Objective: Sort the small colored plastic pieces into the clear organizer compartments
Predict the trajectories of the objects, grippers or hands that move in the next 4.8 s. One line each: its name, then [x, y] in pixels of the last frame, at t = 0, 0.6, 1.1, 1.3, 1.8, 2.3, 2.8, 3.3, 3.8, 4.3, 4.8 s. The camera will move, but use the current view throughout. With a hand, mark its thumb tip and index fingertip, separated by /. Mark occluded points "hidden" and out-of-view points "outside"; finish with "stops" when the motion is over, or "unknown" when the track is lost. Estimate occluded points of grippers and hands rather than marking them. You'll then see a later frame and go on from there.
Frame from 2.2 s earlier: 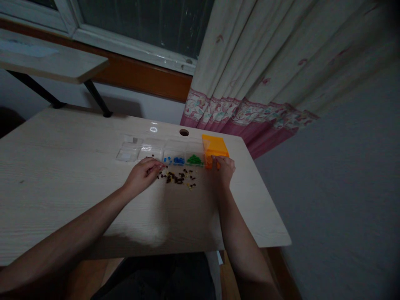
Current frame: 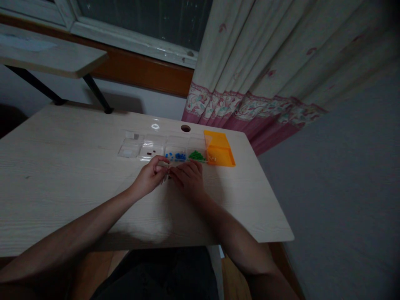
small dark brown plastic piece: hidden hidden hidden [160, 174] [160, 170] [151, 157] [147, 152] hidden hidden hidden hidden
small yellow plastic piece: hidden [173, 170] [215, 153] [216, 155] [216, 157] [214, 154] hidden hidden hidden hidden hidden
left hand: [169, 167]/[168, 164] [170, 171]/[170, 166] [162, 176]/[161, 172] [162, 177]/[160, 173] [161, 170]/[159, 170] [152, 157]/[151, 157] [145, 153]/[149, 151] [145, 155]/[150, 152] [160, 170]/[166, 166] [166, 177]/[169, 172] [169, 178]/[171, 173]
right hand: [171, 174]/[170, 170] [173, 174]/[171, 172] [217, 153]/[214, 154] [218, 154]/[216, 155] [218, 157]/[217, 158] [215, 154]/[212, 154] [200, 159]/[197, 159] [177, 174]/[172, 170] [174, 174]/[171, 172] [173, 175]/[170, 172] [174, 174]/[173, 174]

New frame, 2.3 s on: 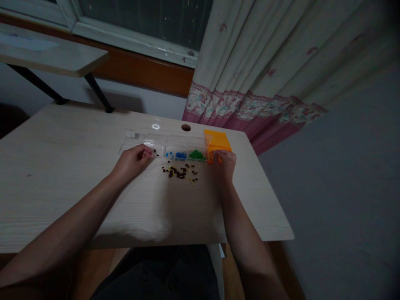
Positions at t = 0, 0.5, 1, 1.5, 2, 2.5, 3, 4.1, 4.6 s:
small yellow plastic piece: hidden hidden [170, 167] [170, 167] [172, 167] [174, 167] [177, 167] [214, 155] hidden
left hand: [153, 156]/[152, 155] [145, 152]/[150, 149] [146, 153]/[151, 151] [161, 168]/[167, 164] [166, 175]/[169, 171] [169, 176]/[171, 172] [169, 173]/[171, 173] [144, 148]/[145, 146] [158, 161]/[160, 159]
right hand: [216, 153]/[213, 153] [201, 158]/[197, 158] [178, 172]/[172, 169] [174, 173]/[171, 171] [173, 174]/[171, 171] [174, 173]/[174, 172] [179, 168]/[178, 168] [215, 154]/[212, 155] [198, 160]/[195, 160]

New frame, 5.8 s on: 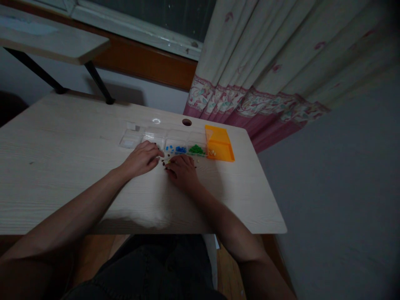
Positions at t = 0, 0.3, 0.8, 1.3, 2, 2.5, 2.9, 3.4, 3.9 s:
left hand: [158, 160]/[164, 157] [158, 161]/[163, 158] [161, 162]/[160, 164] [158, 162]/[159, 162] [162, 164]/[166, 162] [170, 165]/[170, 164] [169, 162]/[168, 163] [155, 146]/[155, 147] [150, 142]/[152, 140]
right hand: [168, 170]/[166, 166] [168, 169]/[167, 165] [168, 168]/[168, 166] [173, 164]/[171, 162] [179, 162]/[176, 159] [180, 160]/[177, 158] [178, 163]/[175, 161] [171, 164]/[169, 163] [170, 162]/[169, 161]

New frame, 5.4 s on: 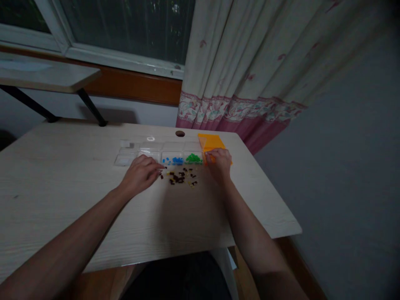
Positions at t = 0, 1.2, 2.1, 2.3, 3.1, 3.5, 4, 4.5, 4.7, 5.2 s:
small yellow plastic piece: hidden [170, 175] [167, 174] [177, 168] [212, 148] [210, 152] hidden hidden hidden hidden
left hand: [160, 171]/[164, 168] [159, 170]/[162, 168] [160, 173]/[163, 170] [160, 176]/[162, 172] [149, 158]/[147, 158] [143, 154]/[141, 154] [141, 153]/[142, 152] [144, 155]/[145, 152] [150, 160]/[154, 156] [157, 171]/[162, 169]
right hand: [208, 154]/[206, 154] [175, 178]/[170, 174] [164, 184]/[163, 184] [168, 179]/[166, 179] [214, 148]/[210, 148] [213, 152]/[212, 152] [201, 154]/[200, 154] [170, 177]/[167, 174] [164, 181]/[162, 177] [165, 179]/[163, 178]

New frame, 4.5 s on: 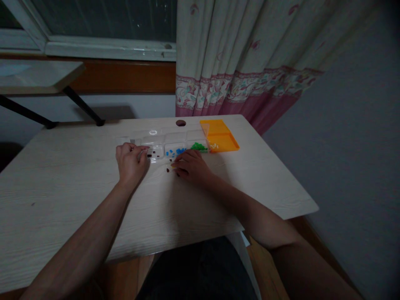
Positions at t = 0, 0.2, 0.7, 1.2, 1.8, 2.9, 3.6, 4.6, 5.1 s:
left hand: [146, 151]/[147, 147] [153, 154]/[156, 150] [161, 165]/[166, 163] [169, 174]/[169, 169] [158, 157]/[157, 156] [149, 150]/[147, 150] [147, 151]/[148, 149] [170, 169]/[173, 166] [171, 170]/[171, 169]
right hand: [175, 170]/[172, 166] [169, 174]/[167, 170] [171, 172]/[169, 171] [181, 163]/[176, 162] [175, 167]/[171, 164] [200, 145]/[200, 147] [222, 144]/[219, 145] [188, 168]/[183, 163] [180, 170]/[176, 166]

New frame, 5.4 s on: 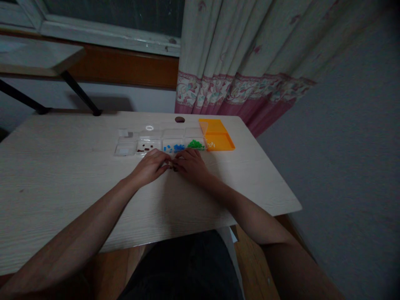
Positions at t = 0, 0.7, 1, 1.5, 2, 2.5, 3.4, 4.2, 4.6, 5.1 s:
small yellow plastic piece: hidden hidden hidden hidden hidden [179, 157] [210, 143] hidden hidden hidden
left hand: [169, 166]/[170, 163] [165, 163]/[168, 160] [166, 165]/[168, 162] [167, 165]/[170, 160] [168, 165]/[174, 161] [170, 167]/[170, 164] [146, 145]/[143, 147] [141, 143]/[140, 143] [164, 158]/[166, 155] [171, 172]/[171, 169]
right hand: [176, 166]/[172, 163] [173, 168]/[171, 166] [174, 168]/[172, 166] [175, 168]/[173, 166] [174, 167]/[173, 166] [181, 161]/[180, 158] [214, 140]/[212, 142] [201, 148]/[199, 148] [193, 161]/[191, 160] [188, 165]/[185, 164]

